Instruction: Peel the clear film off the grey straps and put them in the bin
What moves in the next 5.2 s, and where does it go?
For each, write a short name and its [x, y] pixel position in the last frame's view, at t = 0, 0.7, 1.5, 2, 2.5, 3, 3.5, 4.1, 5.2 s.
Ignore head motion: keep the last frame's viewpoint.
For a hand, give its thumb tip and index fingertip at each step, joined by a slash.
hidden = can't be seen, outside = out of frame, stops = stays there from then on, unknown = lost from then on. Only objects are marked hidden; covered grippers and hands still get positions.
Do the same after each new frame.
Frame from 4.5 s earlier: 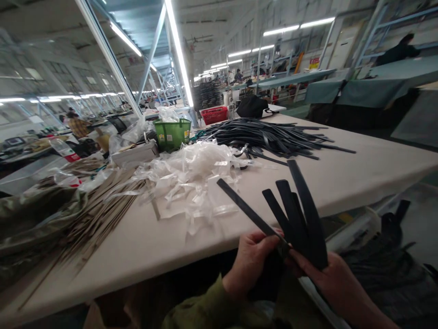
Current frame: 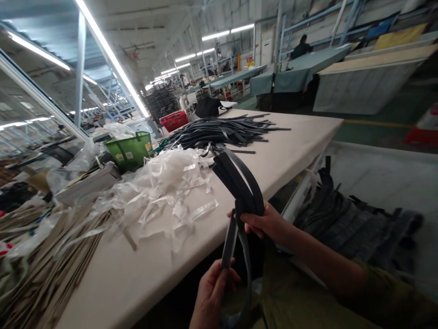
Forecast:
bunch of grey straps: [246, 194] [251, 201] [366, 170] outside [415, 172] [321, 199] [252, 234] [258, 213] [207, 199]
single grey strap: [245, 288] [248, 272] [350, 234] [406, 212] hidden hidden hidden hidden hidden
single grey strap: hidden hidden hidden hidden hidden hidden [234, 253] [242, 211] [188, 210]
clear film sleeve: [243, 309] [252, 287] [346, 250] [395, 231] hidden hidden hidden hidden hidden
clear film sleeve: hidden hidden hidden hidden hidden hidden hidden [171, 240] [206, 232]
left hand: [227, 266]/[234, 261] [247, 241]/[250, 239] [254, 260]/[250, 248] [256, 264]/[252, 255] [252, 264]/[247, 254] [251, 252]/[252, 246] [226, 247]/[233, 250] [170, 248]/[169, 239] [216, 246]/[218, 250]

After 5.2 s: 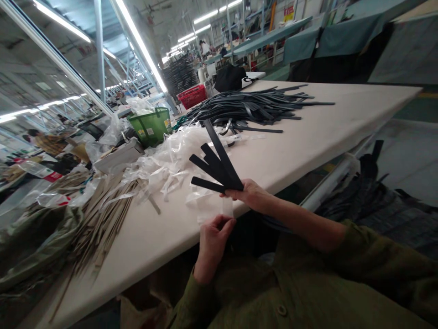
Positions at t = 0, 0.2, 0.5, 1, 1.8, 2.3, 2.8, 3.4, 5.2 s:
bunch of grey straps: [227, 175] [224, 163] [225, 158] [227, 153] [246, 184] [262, 215] [264, 213] [279, 213] [265, 208]
single grey strap: [208, 185] [205, 172] [204, 165] [209, 160] [226, 185] [241, 226] [243, 227] [236, 236] [237, 245]
clear film sleeve: [224, 207] [227, 203] [227, 203] [231, 206] [205, 221] [212, 211] [220, 218] [198, 235] [214, 250]
left hand: [233, 220]/[235, 224] [233, 228]/[236, 227] [230, 235]/[236, 231] [235, 243]/[243, 238] [209, 222]/[210, 229] [210, 211]/[214, 215] [235, 223]/[238, 224] [236, 237]/[236, 232] [232, 246]/[237, 247]
right hand: [224, 194]/[221, 196] [223, 180]/[219, 183] [222, 174]/[218, 178] [223, 170]/[221, 173] [235, 194]/[237, 200] [259, 233]/[268, 246] [263, 231]/[270, 244] [271, 235]/[277, 243] [257, 236]/[278, 238]

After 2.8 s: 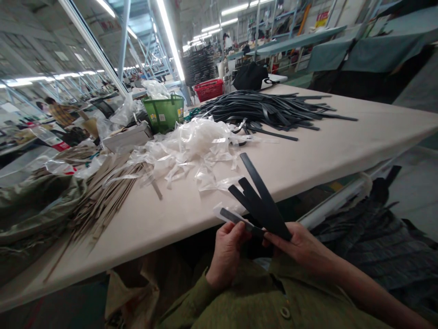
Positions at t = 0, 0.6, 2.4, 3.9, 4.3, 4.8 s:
bunch of grey straps: [270, 218] [285, 220] [273, 212] [254, 236] [274, 208] [301, 193]
single grey strap: [246, 227] [238, 235] [237, 243] [236, 245] [235, 250] [234, 281]
clear film sleeve: [224, 214] [200, 226] [213, 244] [224, 242] [231, 248] [234, 281]
left hand: [240, 221]/[241, 223] [239, 236]/[239, 231] [233, 243]/[236, 245] [245, 245]/[247, 244] [192, 237]/[193, 233] [171, 244]/[177, 235]
right hand: [267, 235]/[271, 248] [275, 240]/[279, 249] [260, 238]/[281, 244] [252, 252]/[248, 252] [265, 233]/[263, 234] [283, 209]/[275, 217]

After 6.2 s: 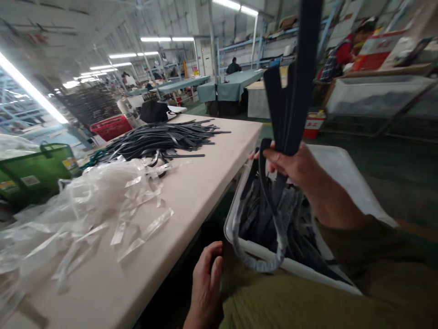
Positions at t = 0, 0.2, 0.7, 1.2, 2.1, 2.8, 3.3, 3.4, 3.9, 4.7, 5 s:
bunch of grey straps: [289, 123] [351, 80] [304, 154] [291, 151] [264, 184] [203, 240] [195, 231] [202, 210] [214, 204] [174, 239] [164, 252]
single grey strap: [264, 260] [280, 194] hidden hidden hidden hidden hidden hidden hidden hidden hidden
clear film sleeve: [259, 265] [273, 197] hidden hidden hidden hidden hidden hidden hidden hidden hidden
clear film sleeve: [147, 233] [147, 233] [147, 233] [147, 233] [147, 233] [147, 233] [147, 233] [147, 233] [159, 217] [179, 275] [185, 287]
left hand: [220, 255]/[223, 247] [217, 255]/[216, 245] [214, 258]/[210, 247] [218, 264]/[214, 253] [219, 272]/[219, 265] [192, 252]/[197, 243] [160, 264]/[171, 268] [141, 291]/[169, 287] [162, 220]/[161, 216] [167, 274]/[169, 279] [176, 284]/[180, 292]
right hand: [259, 152]/[264, 159] [301, 111]/[313, 117] [295, 158]/[291, 155] [281, 161]/[284, 166] [261, 193]/[264, 193] [211, 253]/[218, 273] [192, 248]/[201, 255] [197, 227]/[203, 235] [207, 211]/[210, 218] [177, 249]/[175, 262] [168, 264]/[172, 274]

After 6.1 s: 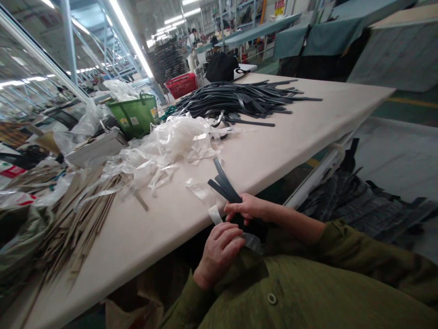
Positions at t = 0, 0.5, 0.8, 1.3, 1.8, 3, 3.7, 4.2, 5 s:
bunch of grey straps: [229, 192] [216, 180] [212, 179] [211, 175] [231, 195] [232, 208] stops
clear film sleeve: [219, 219] [226, 215] [222, 214] [224, 212] [193, 194] [197, 196] stops
left hand: [239, 243]/[246, 242] [245, 253]/[247, 244] [232, 223]/[228, 216] [241, 229]/[241, 228] [195, 200]/[194, 206] [201, 196]/[203, 200] [199, 200]/[203, 199] [198, 202]/[203, 200] [217, 204]/[218, 207]
right hand: [224, 209]/[228, 215] [218, 202]/[219, 201] [215, 201]/[216, 199] [213, 193]/[213, 192] [237, 209]/[240, 223] [238, 222]/[247, 232] [237, 222]/[246, 231] [237, 222]/[246, 230] [238, 223]/[246, 235]

